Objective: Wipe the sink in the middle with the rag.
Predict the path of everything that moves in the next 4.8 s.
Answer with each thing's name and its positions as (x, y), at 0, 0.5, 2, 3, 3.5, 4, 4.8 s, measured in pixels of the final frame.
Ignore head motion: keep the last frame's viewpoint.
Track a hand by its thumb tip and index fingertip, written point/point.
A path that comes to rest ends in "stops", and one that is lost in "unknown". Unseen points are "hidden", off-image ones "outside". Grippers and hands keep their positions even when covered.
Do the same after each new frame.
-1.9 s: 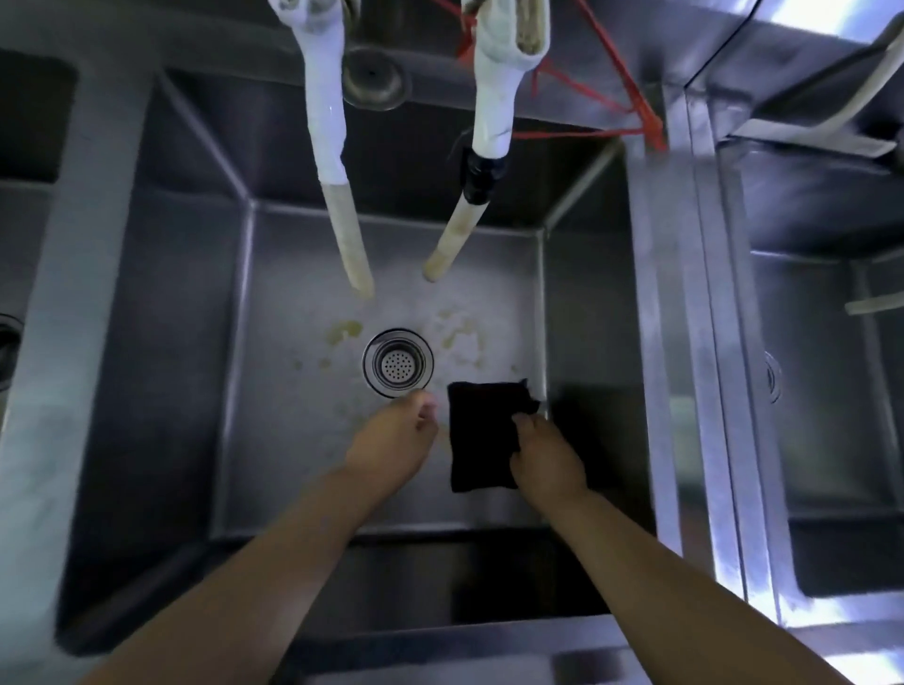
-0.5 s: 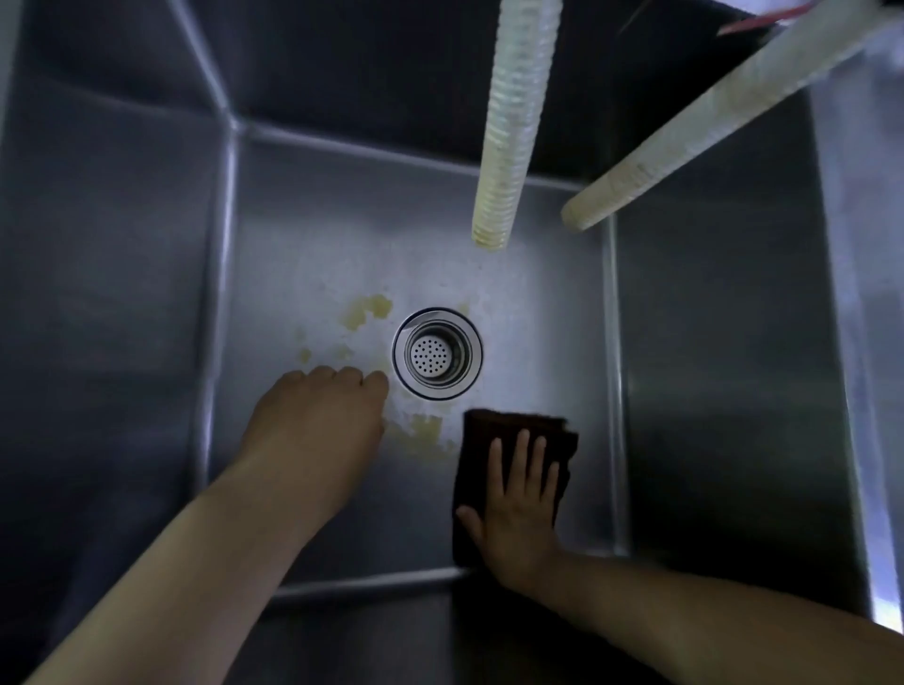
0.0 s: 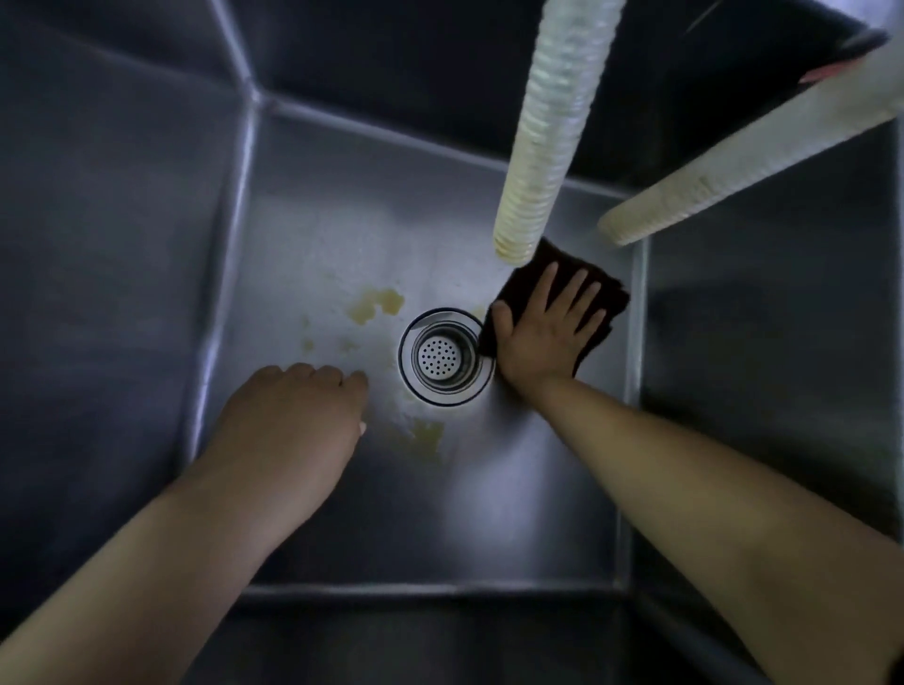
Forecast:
dark brown rag: (554, 304) (462, 260) (363, 153) (492, 242) (536, 456) (371, 346) (325, 406)
left hand: (331, 448)/(330, 415) (305, 418)/(322, 383) (302, 399)/(310, 381) (283, 384)/(286, 371) (123, 342)/(132, 348) (90, 367)/(114, 360) (70, 346)/(77, 347)
right hand: (498, 305)/(554, 272) (410, 266)/(453, 216) (299, 155)/(373, 122) (454, 271)/(461, 211) (492, 480)/(501, 417) (351, 389)/(338, 323) (310, 463)/(271, 410)

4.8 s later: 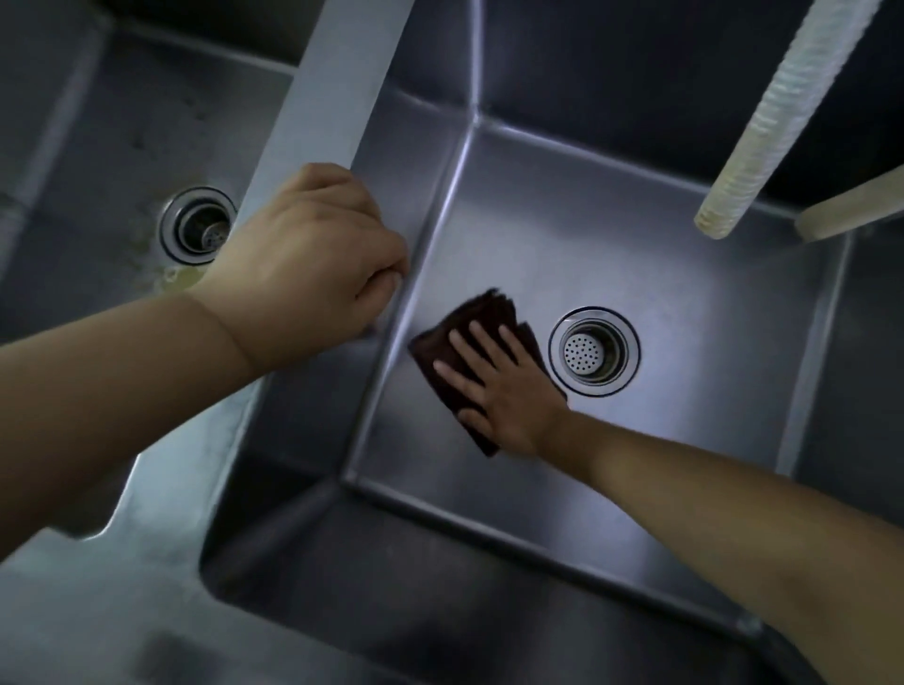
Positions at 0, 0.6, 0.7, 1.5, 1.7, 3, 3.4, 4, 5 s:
dark brown rag: (483, 367) (422, 410) (431, 381) (488, 177) (458, 237) (392, 364) (391, 495) (673, 611) (642, 606)
left hand: (390, 261)/(383, 266) (388, 250)/(380, 265) (390, 251)/(382, 265) (389, 247)/(387, 260) (389, 250)/(386, 262) (383, 256)/(382, 259) (390, 247)/(387, 246) (389, 248)/(381, 249) (388, 260)/(374, 261)
right hand: (464, 410)/(442, 361) (407, 446)/(378, 415) (416, 417)/(388, 384) (451, 190)/(473, 141) (423, 256)/(444, 202) (351, 389)/(381, 335) (386, 502)/(366, 481) (679, 628)/(646, 611) (648, 623)/(614, 594)

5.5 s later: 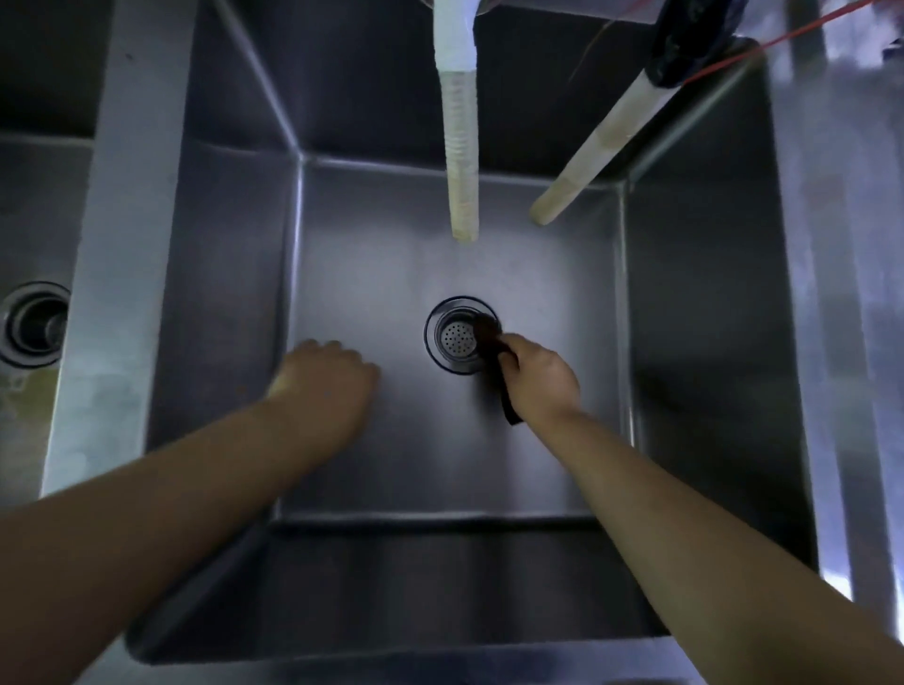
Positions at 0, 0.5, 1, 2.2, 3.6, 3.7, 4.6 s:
dark brown rag: (497, 364) (466, 331) (471, 328) (465, 327) (529, 406) (531, 407) (577, 345)
left hand: (360, 397)/(360, 381) (416, 386)/(436, 319) (408, 381)/(441, 323) (411, 389)/(442, 326) (527, 413)/(532, 370) (524, 394)/(521, 368) (572, 352)/(581, 325)
right hand: (507, 349)/(499, 329) (441, 349)/(449, 337) (462, 362)/(456, 346) (464, 350)/(453, 346) (646, 297)/(653, 300) (642, 300)/(652, 305) (753, 233)/(734, 226)

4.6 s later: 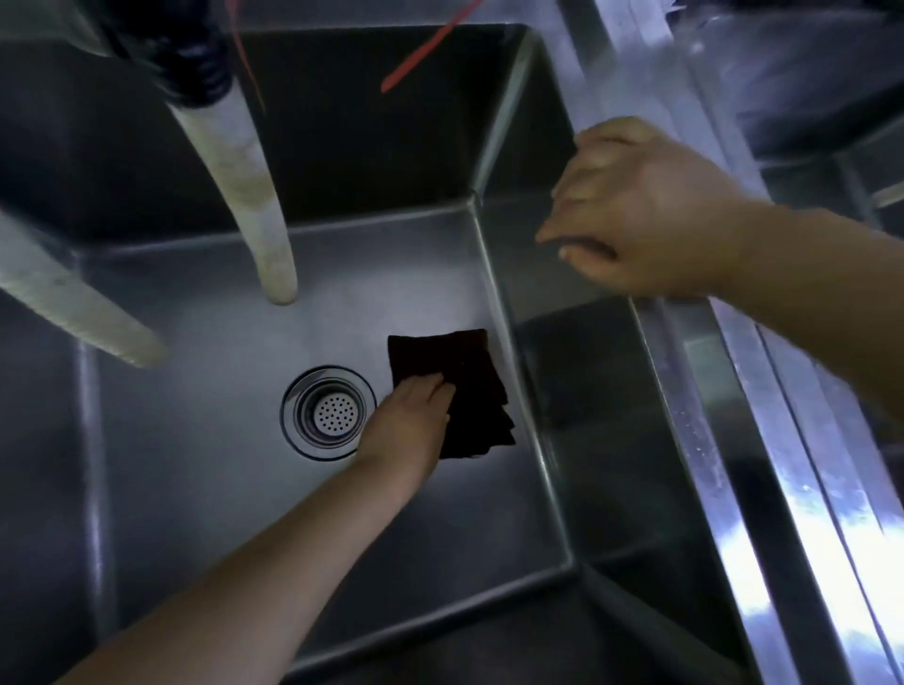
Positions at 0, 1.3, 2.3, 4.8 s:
dark brown rag: (449, 394) (505, 465) (445, 253) (505, 450)
left hand: (444, 405)/(450, 369) (544, 511)/(526, 443) (487, 263)/(475, 221) (547, 489)/(529, 424)
right hand: (564, 241)/(554, 234) (570, 234)/(587, 251) (568, 223)/(581, 239) unknown

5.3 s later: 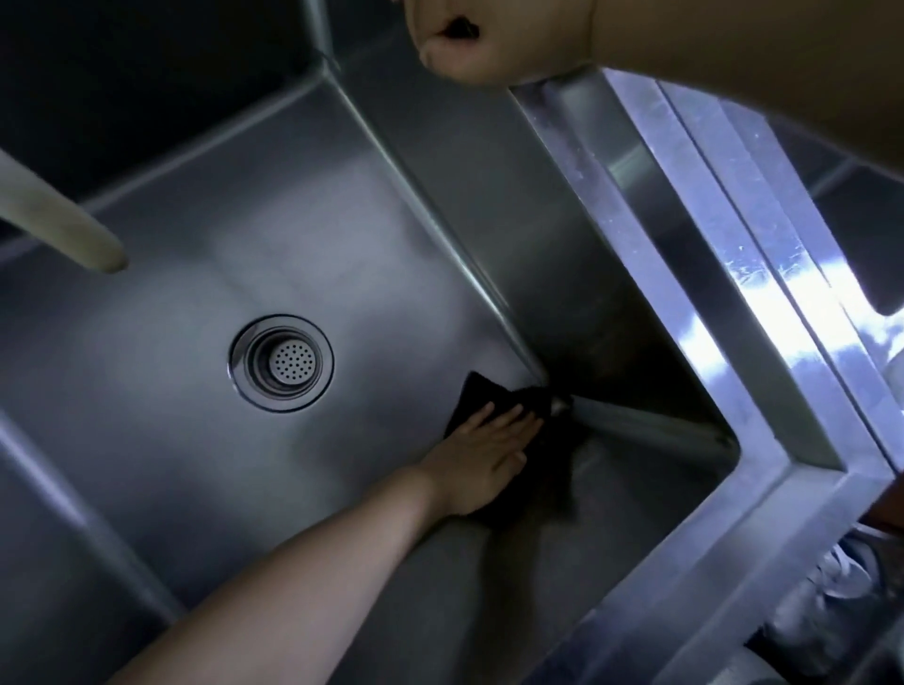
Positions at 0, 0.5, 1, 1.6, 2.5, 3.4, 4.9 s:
dark brown rag: (501, 435) (371, 517) (383, 438) (386, 371) (144, 367) (216, 510) (363, 392)
left hand: (524, 448)/(539, 409) (398, 546)/(414, 508) (413, 462)/(413, 423) (332, 484)/(336, 454) outside outside outside

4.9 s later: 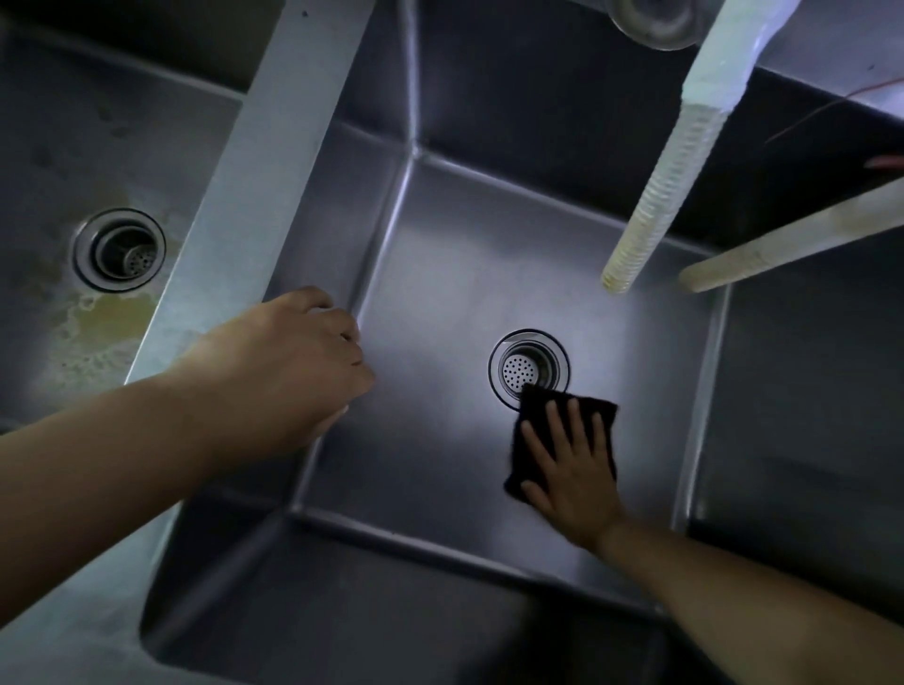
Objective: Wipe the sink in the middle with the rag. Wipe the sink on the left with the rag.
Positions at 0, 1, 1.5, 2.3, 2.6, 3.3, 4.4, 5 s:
dark brown rag: (562, 446) (445, 493) (555, 465) outside outside outside outside (16, 34)
left hand: (329, 397)/(329, 395) (343, 402)/(333, 384) (361, 404)/(342, 382) outside outside outside outside outside
right hand: (523, 479)/(527, 419) (448, 546)/(412, 504) (561, 484)/(546, 436) outside outside outside outside outside

